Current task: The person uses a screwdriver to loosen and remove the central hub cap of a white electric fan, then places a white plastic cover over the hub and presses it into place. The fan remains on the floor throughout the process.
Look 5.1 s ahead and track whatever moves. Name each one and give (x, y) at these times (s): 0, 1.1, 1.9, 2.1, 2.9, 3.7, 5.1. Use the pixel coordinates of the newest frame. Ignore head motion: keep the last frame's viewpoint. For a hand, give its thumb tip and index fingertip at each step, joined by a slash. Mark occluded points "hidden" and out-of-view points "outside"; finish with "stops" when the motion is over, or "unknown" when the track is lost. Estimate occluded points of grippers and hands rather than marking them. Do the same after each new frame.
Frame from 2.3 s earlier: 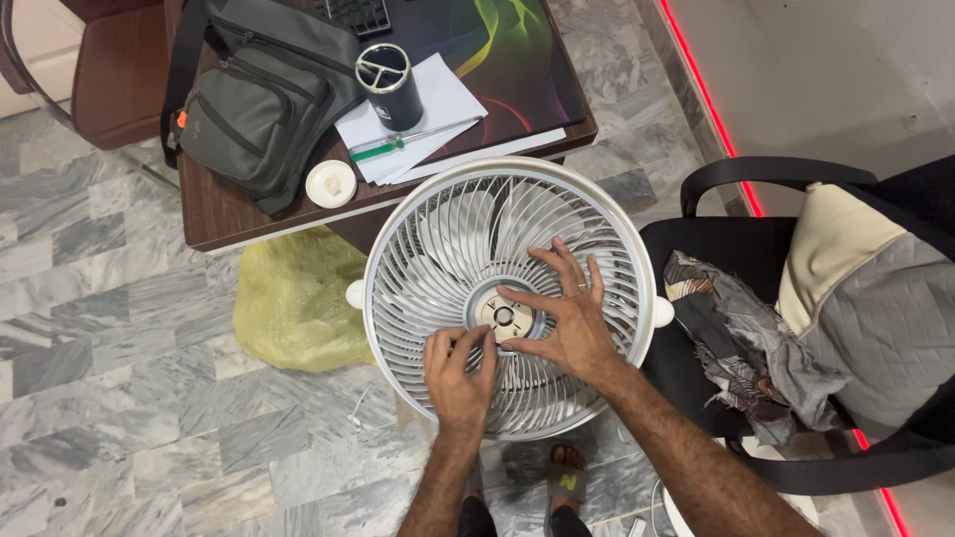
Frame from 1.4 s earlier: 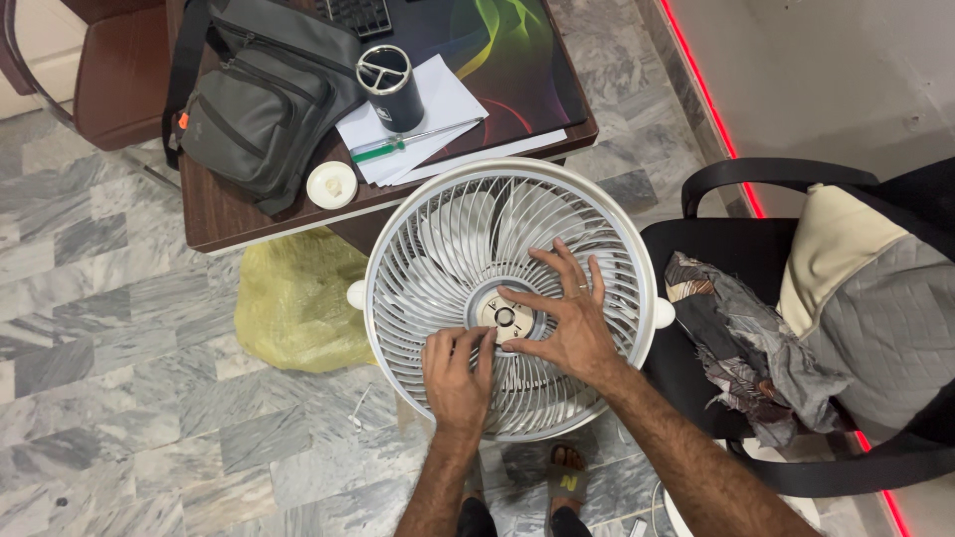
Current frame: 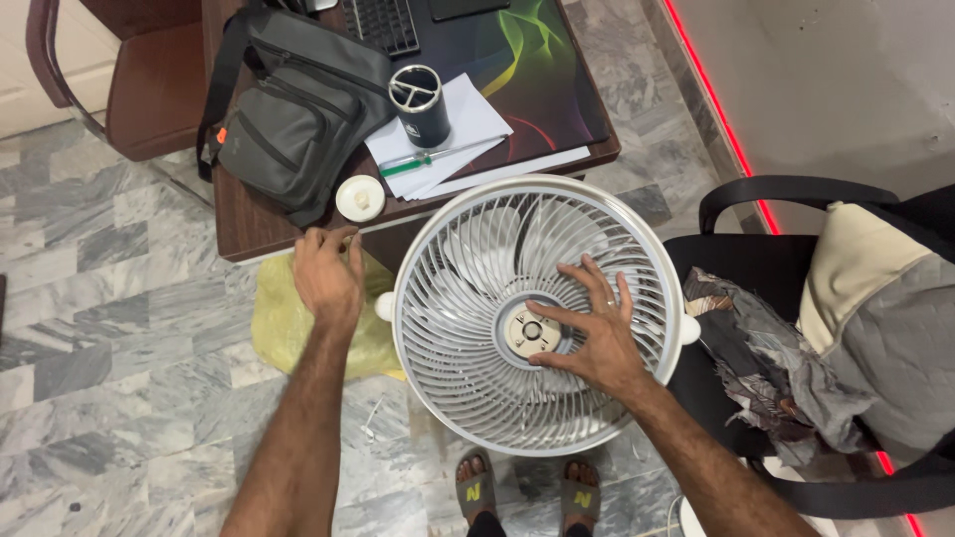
left hand: (359, 239)/(353, 231) (365, 193)/(360, 188) (543, 344)/(539, 330) (545, 340)/(540, 326) (550, 339)/(546, 325) stops

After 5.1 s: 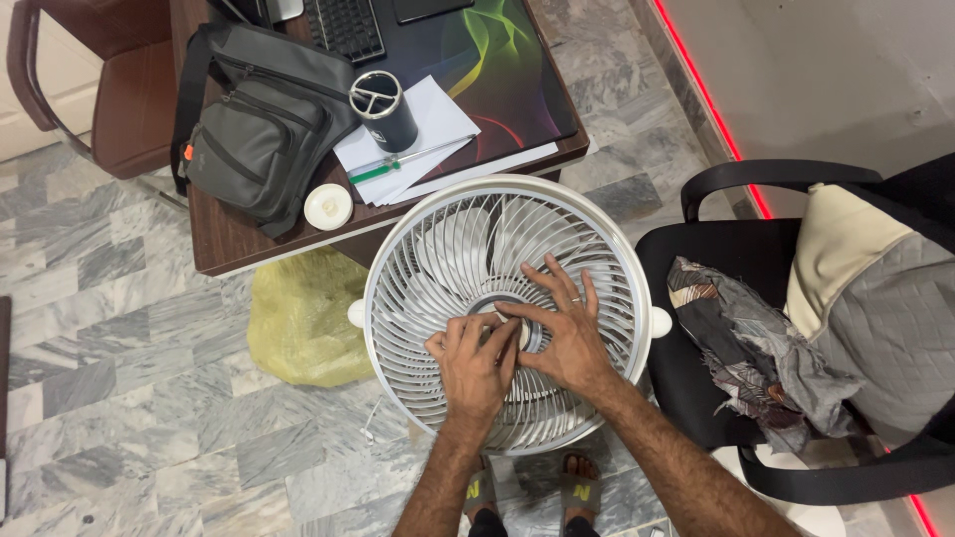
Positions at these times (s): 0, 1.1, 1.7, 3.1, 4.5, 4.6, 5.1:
green-handled screwdriver: (406, 160) (406, 160) (406, 160) (406, 160) (368, 216) (364, 255) (419, 437)
left hand: (519, 335)/(513, 320) (520, 336)/(510, 319) (517, 333)/(505, 325) (497, 323)/(487, 311) (348, 261)/(342, 232) (347, 300)/(344, 271) (393, 465)/(371, 448)
right hand: (506, 363)/(502, 313) (504, 363)/(503, 312) (502, 362)/(501, 314) (500, 362)/(494, 307) (503, 380)/(509, 320) (498, 375)/(506, 319) (504, 364)/(501, 335)

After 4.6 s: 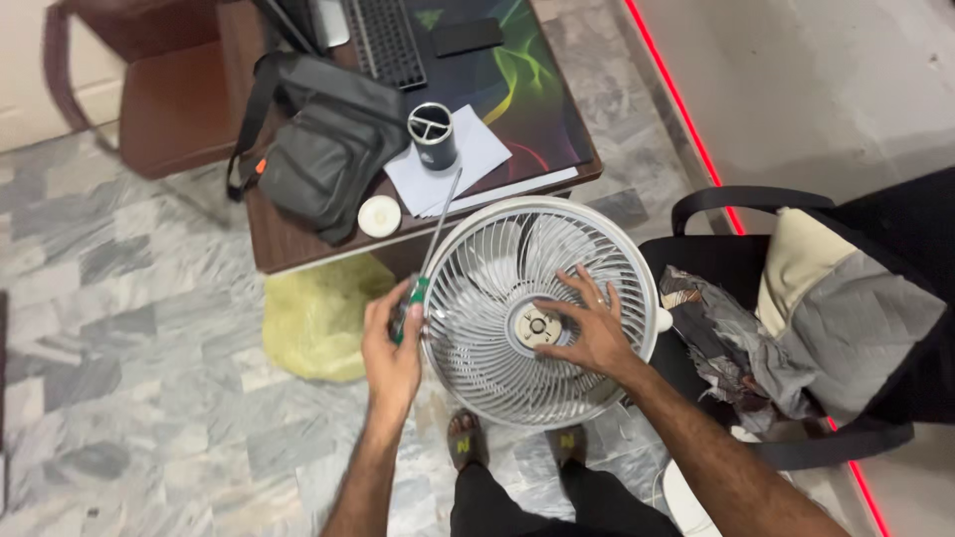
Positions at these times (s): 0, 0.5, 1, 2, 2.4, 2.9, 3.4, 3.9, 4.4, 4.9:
green-handled screwdriver: (427, 265) (506, 409) (540, 417) (554, 397) (552, 387) (553, 381) (553, 382) (554, 377) (548, 367) (548, 361)
left hand: (416, 306)/(407, 282) (483, 437)/(462, 427) (542, 445)/(520, 436) (552, 417)/(528, 420) (556, 400)/(521, 412) (551, 406)/(529, 382) (550, 387)/(534, 414) (559, 367)/(536, 397) (554, 365)/(528, 393) (564, 365)/(539, 395)
right hand: (539, 358)/(538, 309) (541, 348)/(535, 323) (534, 345)/(535, 334) (532, 345)/(535, 334) (532, 346)/(530, 326) stops

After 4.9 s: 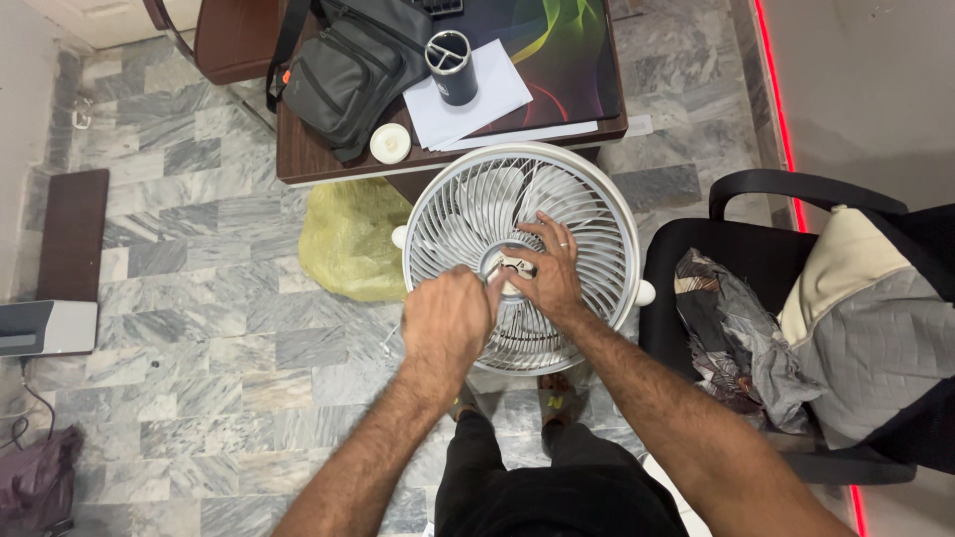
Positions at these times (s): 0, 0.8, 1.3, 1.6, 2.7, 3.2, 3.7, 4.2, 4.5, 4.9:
left hand: (496, 284)/(465, 303) (467, 306)/(460, 284) (481, 270)/(461, 292) (490, 273)/(457, 284) (487, 272)/(459, 303) (496, 294)/(465, 282) (471, 299)/(472, 292) (487, 292)/(466, 304) (496, 288)/(465, 302) (468, 297)/(477, 272)

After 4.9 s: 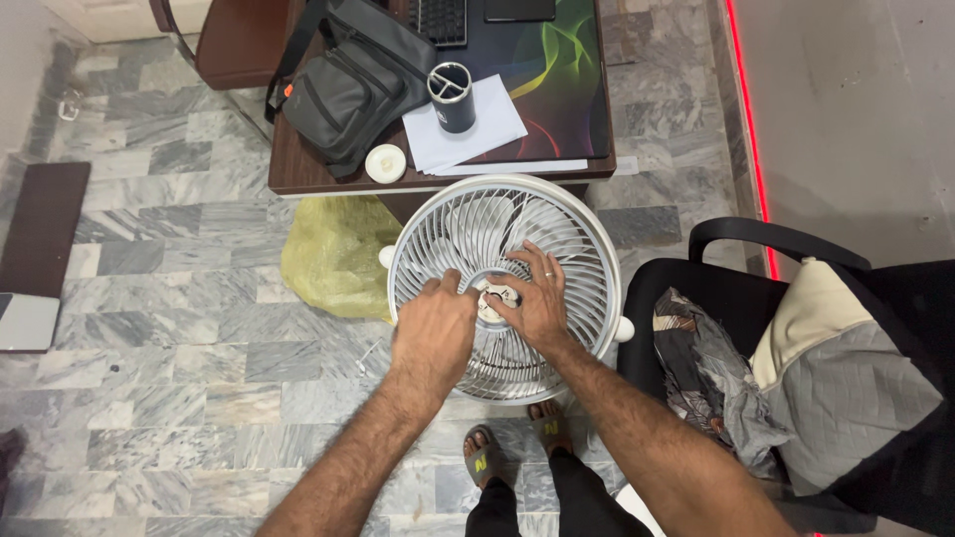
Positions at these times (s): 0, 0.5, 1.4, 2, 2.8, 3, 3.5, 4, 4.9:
left hand: (456, 320)/(466, 296) (462, 327)/(472, 307) (457, 322)/(452, 314) (458, 322)/(462, 315) (463, 326)/(467, 307) (478, 306)/(448, 332) (461, 334)/(471, 316) (460, 318)/(459, 323) (467, 326)/(466, 319)

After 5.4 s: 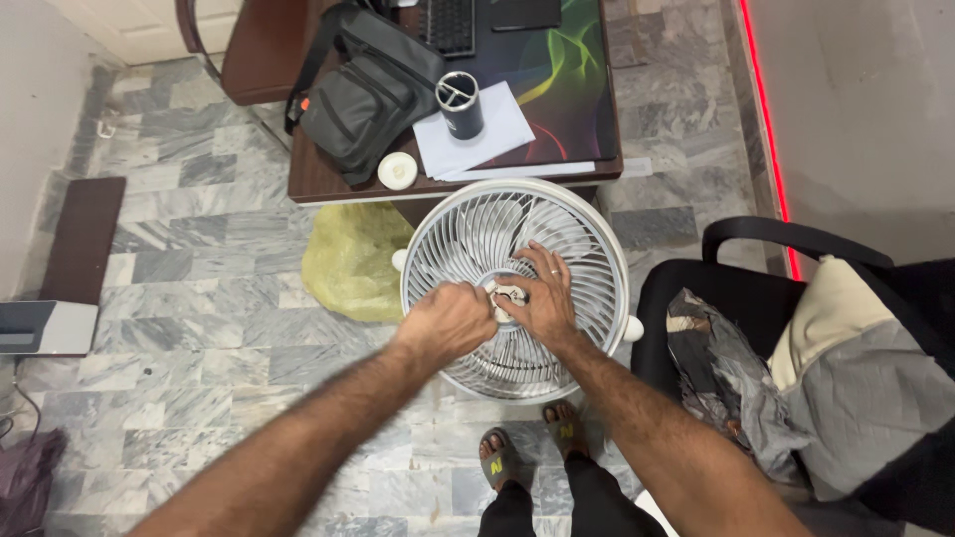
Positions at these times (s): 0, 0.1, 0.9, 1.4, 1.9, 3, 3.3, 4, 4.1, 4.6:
green-handled screwdriver: (486, 300) (491, 295) (489, 296) (455, 303) (482, 332) (489, 327) (478, 324) (482, 319) (483, 317) (495, 308)
left hand: (456, 319)/(450, 313) (458, 317)/(458, 307) (471, 327)/(469, 322) (450, 305)/(430, 272) (476, 352)/(465, 343) (482, 345)/(468, 337) (472, 328)/(455, 326) (478, 330)/(461, 322) (484, 322)/(457, 326) (476, 332)/(482, 309)
right hand: (496, 304)/(500, 284) (496, 307)/(500, 285) (497, 304)/(501, 283) (495, 308)/(499, 282) (515, 311)/(513, 292) (515, 303)/(516, 296) (516, 305)/(518, 294) (516, 304)/(518, 296) (515, 305)/(514, 286) (513, 306)/(507, 280)

